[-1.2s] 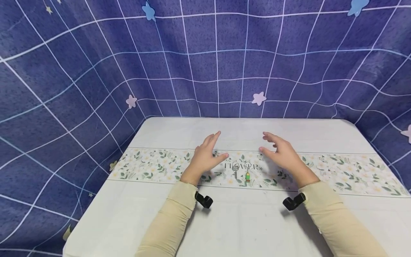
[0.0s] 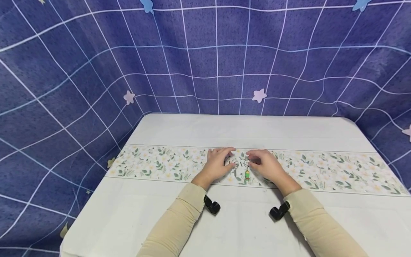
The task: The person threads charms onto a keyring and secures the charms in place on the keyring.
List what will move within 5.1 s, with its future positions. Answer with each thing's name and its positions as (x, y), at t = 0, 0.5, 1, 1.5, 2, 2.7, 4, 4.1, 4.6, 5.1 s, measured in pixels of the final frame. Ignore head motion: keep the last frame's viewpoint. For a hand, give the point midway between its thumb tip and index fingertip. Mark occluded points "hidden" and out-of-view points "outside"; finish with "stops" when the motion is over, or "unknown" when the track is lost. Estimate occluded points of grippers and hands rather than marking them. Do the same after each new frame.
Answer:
small silver key: (235, 168) (235, 168) (235, 168) (235, 168) (234, 168) (235, 162) (241, 160) stops
green and yellow charm with ring: (247, 175) (247, 175) (247, 175) (247, 175) (247, 174) (248, 175) (247, 163) stops

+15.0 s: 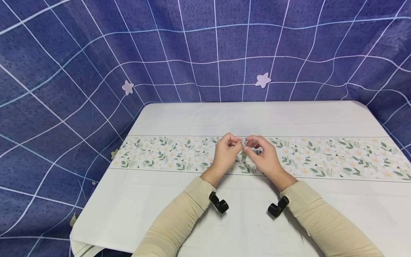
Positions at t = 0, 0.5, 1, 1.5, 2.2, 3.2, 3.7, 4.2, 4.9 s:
green and yellow charm with ring: (244, 155) (245, 155) (245, 155) (244, 155) (244, 155) (243, 154) (244, 154) (247, 153) (254, 147)
right hand: (241, 144) (241, 143) (242, 144) (241, 145) (241, 145) (241, 145) (238, 155) (240, 154) (250, 147)

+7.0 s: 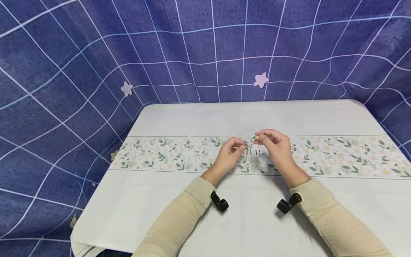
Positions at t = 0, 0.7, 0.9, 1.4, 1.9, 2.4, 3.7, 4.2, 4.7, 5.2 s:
small silver key: (247, 152) (248, 154) (248, 154) (250, 153) (252, 153) (251, 153) (248, 154) (241, 155) (235, 156) (234, 157)
green and yellow charm with ring: (256, 138) (255, 137) (255, 137) (255, 138) (256, 137) (257, 136) (266, 138) (267, 144) (263, 150) (261, 154)
left hand: (241, 146) (243, 147) (243, 147) (244, 149) (247, 153) (246, 155) (241, 156) (232, 154) (225, 154) (223, 155)
right hand: (254, 134) (254, 134) (254, 134) (254, 134) (254, 134) (256, 133) (265, 134) (266, 141) (261, 148) (257, 152)

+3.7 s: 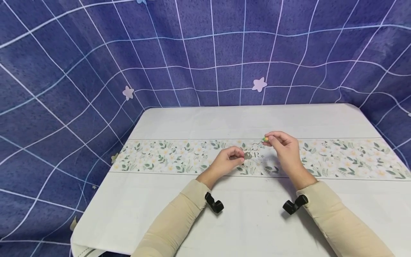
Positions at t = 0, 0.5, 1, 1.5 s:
small silver key: (247, 156) (240, 156) (234, 158) (233, 159)
green and yellow charm with ring: (265, 140) (266, 146) (262, 151) (259, 156)
left hand: (240, 158) (231, 156) (224, 156) (223, 157)
right hand: (263, 136) (264, 143) (259, 150) (256, 154)

